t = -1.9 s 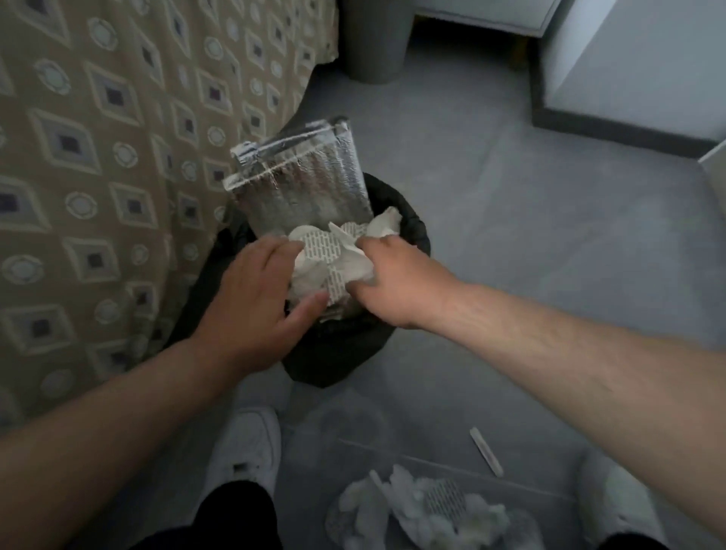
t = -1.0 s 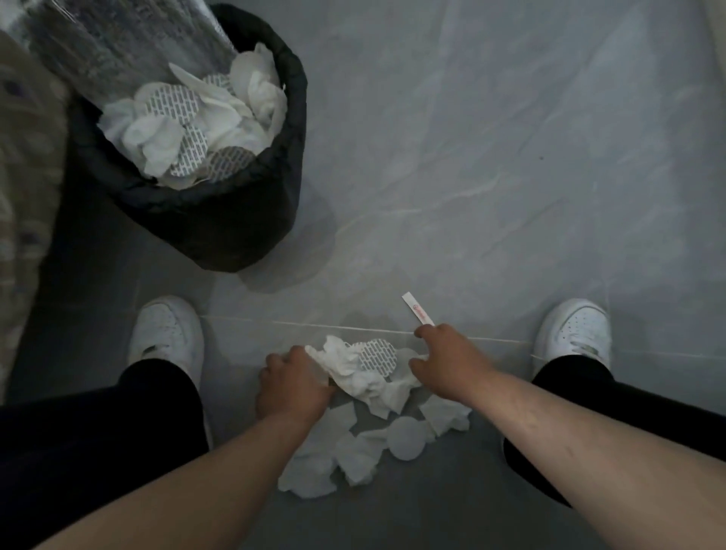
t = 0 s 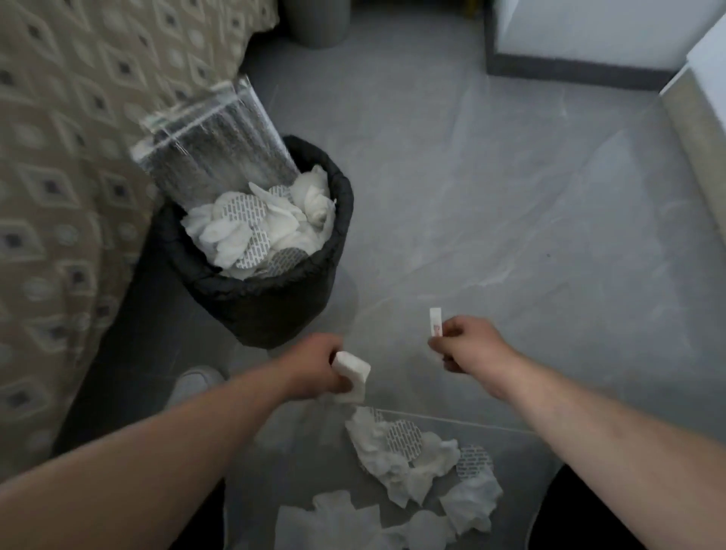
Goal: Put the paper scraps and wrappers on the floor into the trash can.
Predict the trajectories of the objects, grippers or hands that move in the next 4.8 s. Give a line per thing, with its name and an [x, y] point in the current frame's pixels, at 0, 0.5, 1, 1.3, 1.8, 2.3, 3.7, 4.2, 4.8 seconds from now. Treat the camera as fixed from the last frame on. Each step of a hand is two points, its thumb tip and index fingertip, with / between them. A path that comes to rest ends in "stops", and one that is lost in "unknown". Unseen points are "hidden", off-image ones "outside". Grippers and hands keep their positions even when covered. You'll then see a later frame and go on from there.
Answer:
narrow white wrapper with red print: [436, 324] [389, 217] [321, 214] hidden hidden hidden [284, 236] hidden hidden
small folded white tissue wad: [351, 374] [250, 199] [237, 242] [237, 242] [237, 242] [237, 242] [237, 242] hidden hidden
large crumpled tissue wad with printed seal: [399, 454] [399, 454] [399, 454] [399, 454] [399, 454] [399, 454] [404, 349] [323, 202] [273, 213]
crumpled tissue with round printed seal: [472, 492] [472, 492] [472, 492] [472, 492] [472, 492] [472, 492] [454, 405] [426, 216] [357, 224]
left hand: [349, 387]/[342, 371] [243, 209]/[240, 199] [223, 249]/[194, 219] [211, 263]/[169, 210] [214, 271]/[168, 212] [373, 412]/[371, 351] [391, 352]/[390, 350] [293, 235]/[314, 224] [237, 232]/[226, 191]
right hand: [430, 346]/[436, 344] [377, 226]/[382, 225] [307, 215]/[318, 210] [233, 239]/[255, 190] [220, 245]/[251, 187] [444, 400]/[457, 369] [449, 399]/[455, 393] [413, 224]/[420, 213] [356, 232]/[359, 224]

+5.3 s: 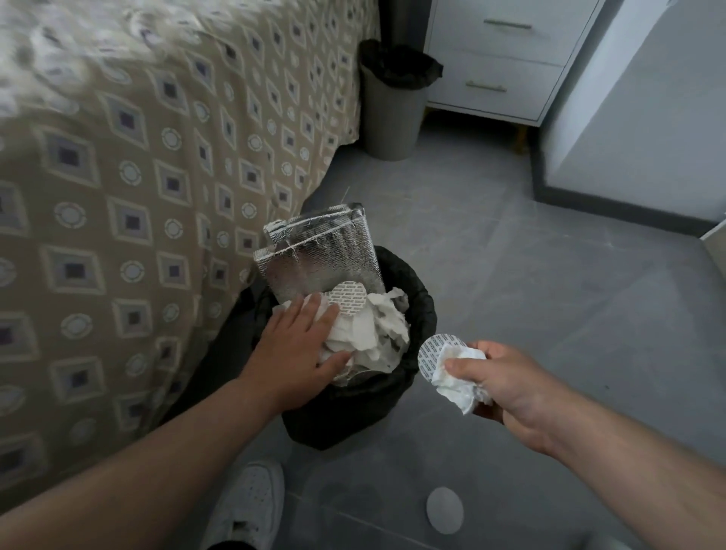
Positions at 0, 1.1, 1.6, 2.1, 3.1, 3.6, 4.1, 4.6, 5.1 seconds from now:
crumpled tissue with round printed seal: [454, 370] [339, 310] hidden hidden hidden hidden hidden hidden hidden
flat white tissue bunch: outside outside outside outside [398, 512] [360, 324] [340, 328] stops
round white seal disc: outside outside outside outside outside [457, 392] [382, 319] [385, 325] [387, 330]
left hand: [345, 351]/[333, 298] [313, 374]/[279, 304] outside/[415, 480] outside [389, 518]/[396, 494] [320, 343]/[328, 327] [317, 376]/[297, 295] [303, 391]/[278, 304] [416, 549]/[441, 473]
right hand: [442, 368]/[444, 362] [325, 335]/[363, 293] [489, 516]/[514, 483] outside outside [460, 384]/[466, 385] [376, 309]/[383, 308] [316, 363]/[355, 316] [477, 487]/[488, 433]

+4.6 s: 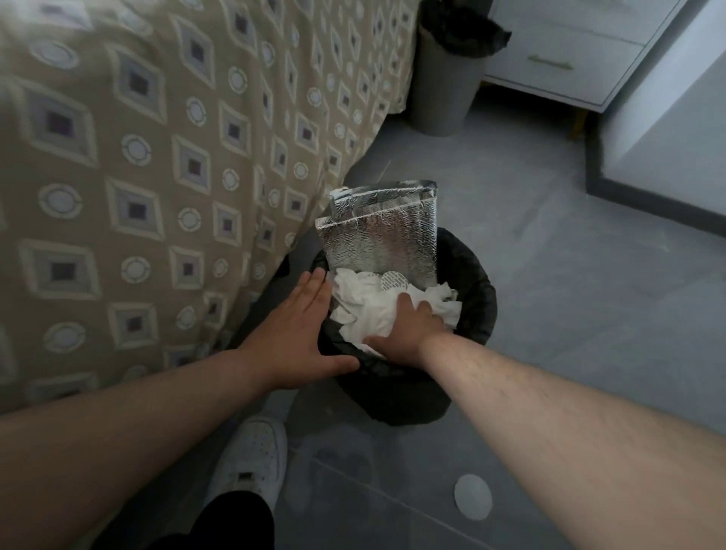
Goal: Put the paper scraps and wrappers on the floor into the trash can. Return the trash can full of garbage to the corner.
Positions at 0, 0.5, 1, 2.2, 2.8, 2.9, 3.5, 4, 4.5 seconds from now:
round white seal disc: [473, 497] [473, 497] [473, 497] hidden [509, 345] [501, 344] [415, 293] [415, 307] hidden
long white tissue strip: outside outside outside [446, 338] [375, 315] stops
left hand: [357, 363]/[330, 271] [473, 537]/[500, 463] outside [499, 435]/[499, 422] [419, 334]/[415, 296] [415, 328]/[416, 290] [372, 345]/[332, 269] [358, 340]/[345, 293] [341, 264]/[330, 270]
right hand: [362, 336]/[402, 293] [532, 482]/[541, 429] outside [499, 467]/[513, 476] [513, 327]/[497, 337] [505, 331]/[494, 337] [417, 290]/[434, 268] [383, 335]/[424, 290] [513, 279]/[516, 271]

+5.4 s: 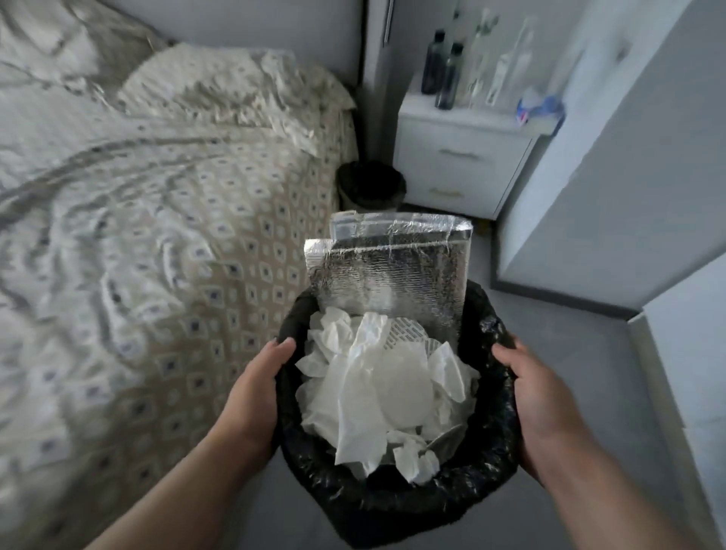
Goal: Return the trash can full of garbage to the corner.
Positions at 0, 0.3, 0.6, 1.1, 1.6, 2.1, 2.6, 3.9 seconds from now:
trash can with black liner: [395, 414] [697, 264] hidden hidden hidden hidden hidden outside
left hand: [294, 340]/[313, 337] outside unknown
right hand: [488, 348]/[468, 327] outside unknown

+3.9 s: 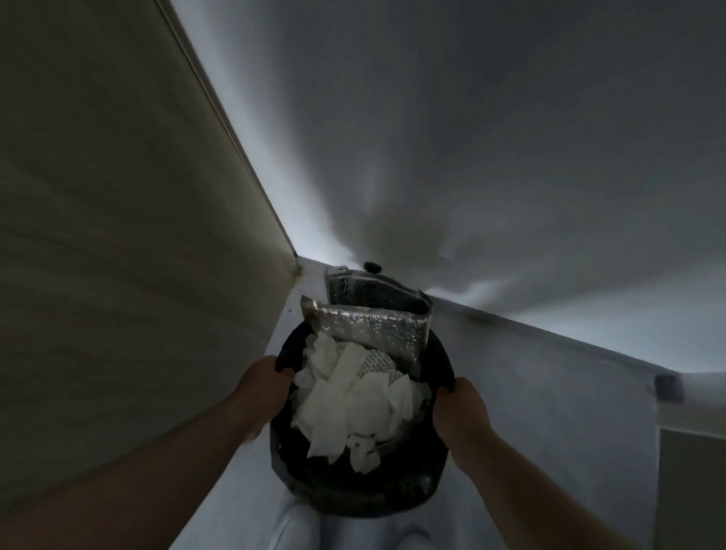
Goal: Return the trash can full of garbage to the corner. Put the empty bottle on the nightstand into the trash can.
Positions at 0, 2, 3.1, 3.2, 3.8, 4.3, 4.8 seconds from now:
trash can with black liner: [361, 420] [274, 443] hidden hidden hidden hidden hidden
left hand: [288, 370]/[294, 374] [126, 267]/[114, 285] unknown
right hand: [449, 391]/[446, 390] [416, 357]/[416, 399] unknown

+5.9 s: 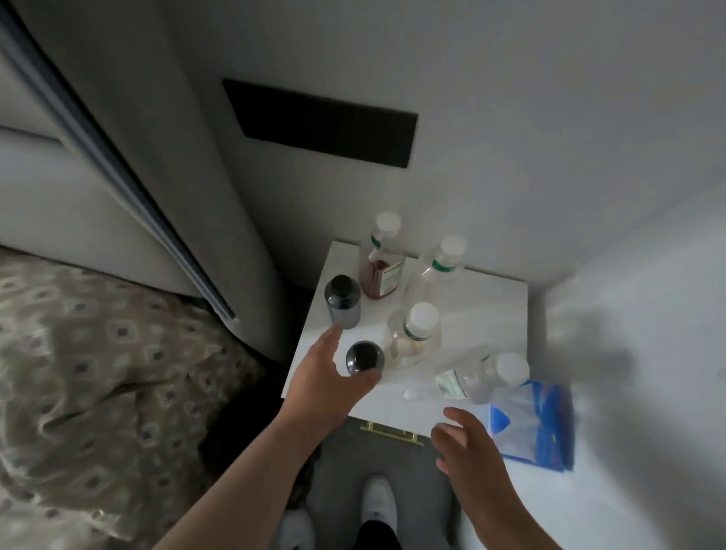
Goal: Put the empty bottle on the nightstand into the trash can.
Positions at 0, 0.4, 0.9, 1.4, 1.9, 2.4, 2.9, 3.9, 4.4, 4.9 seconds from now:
small dark bottle with black cap: [364, 359] [367, 358] [218, 443] [248, 422] hidden hidden hidden hidden hidden hidden
small dark bottle with black cap: [343, 301] [343, 301] [343, 301] [343, 301] [343, 301] hidden hidden [347, 294] [294, 355] [223, 406]
tiny clear bottle with white cap: [410, 395] [410, 395] [394, 395] [271, 446] [296, 446] [277, 421] hidden hidden hidden hidden
empty clear bottle with green neck band: [413, 337] [413, 337] [413, 337] [413, 337] [413, 337] [413, 337] [413, 337] [413, 337] [413, 337] [387, 333]
left hand: [379, 369]/[340, 321] [379, 362]/[368, 334] [206, 444]/[197, 421] [245, 423]/[233, 416] [256, 433]/[254, 428] [228, 466]/[216, 444] [224, 460]/[211, 441] [362, 299]/[349, 277] [303, 361]/[289, 331] [219, 413]/[200, 387]
right hand: [432, 433]/[435, 411] [402, 412]/[424, 389] [381, 393]/[386, 383] [263, 452]/[265, 448] [290, 450]/[291, 444] [270, 422]/[270, 426] [264, 424]/[264, 417] unknown

